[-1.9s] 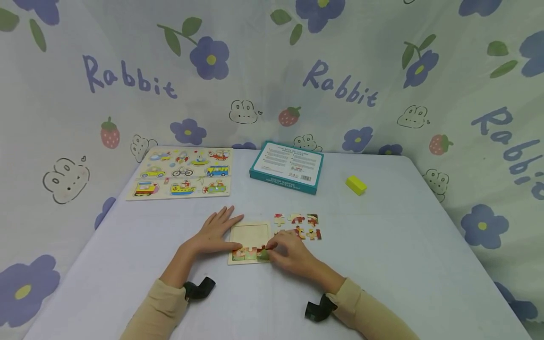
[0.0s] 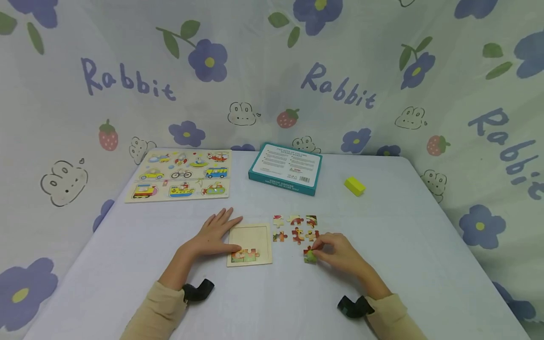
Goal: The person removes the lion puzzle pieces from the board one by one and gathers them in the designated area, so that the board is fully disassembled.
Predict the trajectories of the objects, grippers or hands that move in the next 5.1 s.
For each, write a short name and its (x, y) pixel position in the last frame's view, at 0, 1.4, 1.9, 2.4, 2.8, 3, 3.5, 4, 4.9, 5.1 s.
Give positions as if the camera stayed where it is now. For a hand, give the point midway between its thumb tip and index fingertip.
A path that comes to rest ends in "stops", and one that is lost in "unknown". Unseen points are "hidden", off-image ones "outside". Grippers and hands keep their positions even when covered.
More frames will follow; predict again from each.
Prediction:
right hand: (308, 255) (315, 253) (318, 254) (314, 257) (316, 258) (316, 258) (317, 255) (312, 250) (276, 253) (269, 252)

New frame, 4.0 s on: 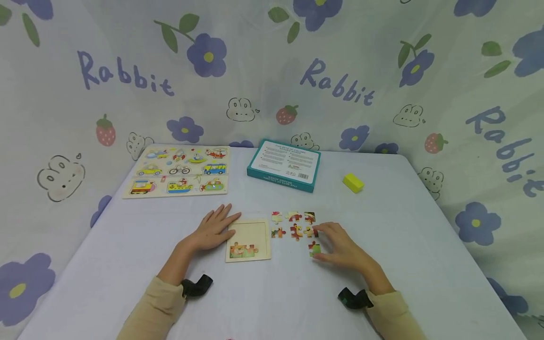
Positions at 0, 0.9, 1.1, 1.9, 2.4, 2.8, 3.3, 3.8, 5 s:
green and orange edge jigsaw piece: (248, 251) (248, 251) (248, 251) (248, 251) (248, 251) (248, 251) (248, 251) (249, 251) (264, 241)
right hand: (310, 246) (274, 249) (267, 248) (250, 252) (246, 254) (247, 255) (248, 254) (249, 254) (264, 243)

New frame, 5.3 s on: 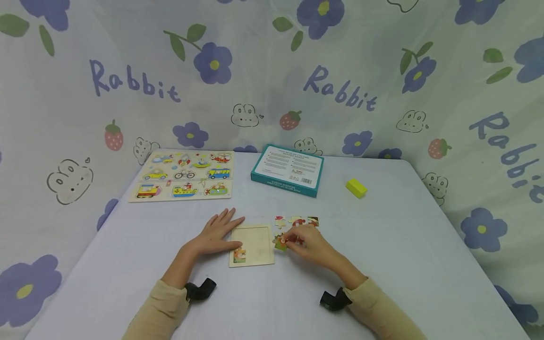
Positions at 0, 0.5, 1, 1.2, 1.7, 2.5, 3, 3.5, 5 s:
green and orange edge jigsaw piece: (280, 243) (294, 244) (298, 251) (298, 251) stops
right hand: (280, 246) (292, 244) (296, 249) (296, 251) (298, 252) (301, 253) (297, 256) (295, 259) (286, 249)

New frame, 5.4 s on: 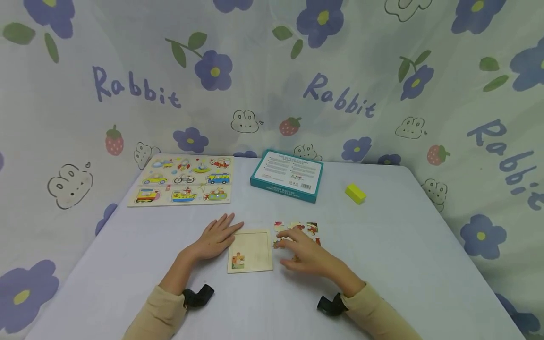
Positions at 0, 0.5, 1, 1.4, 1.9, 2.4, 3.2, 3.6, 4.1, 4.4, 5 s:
right hand: (273, 258) (257, 255) (246, 262) (241, 264) (235, 271) (238, 260) stops

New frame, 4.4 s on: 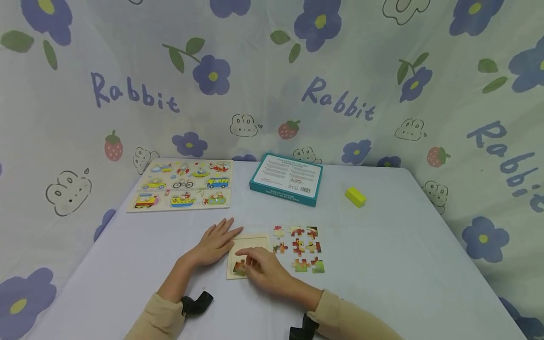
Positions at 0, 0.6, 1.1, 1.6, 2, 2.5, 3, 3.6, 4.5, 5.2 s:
orange and green corner jigsaw piece: (240, 267) (240, 267) (240, 268) (249, 267) (263, 265) (281, 261) (281, 264) stops
right hand: (233, 262) (233, 266) (234, 266) (241, 266) (255, 264) (275, 259) (275, 261) (274, 260) (271, 268) (271, 269)

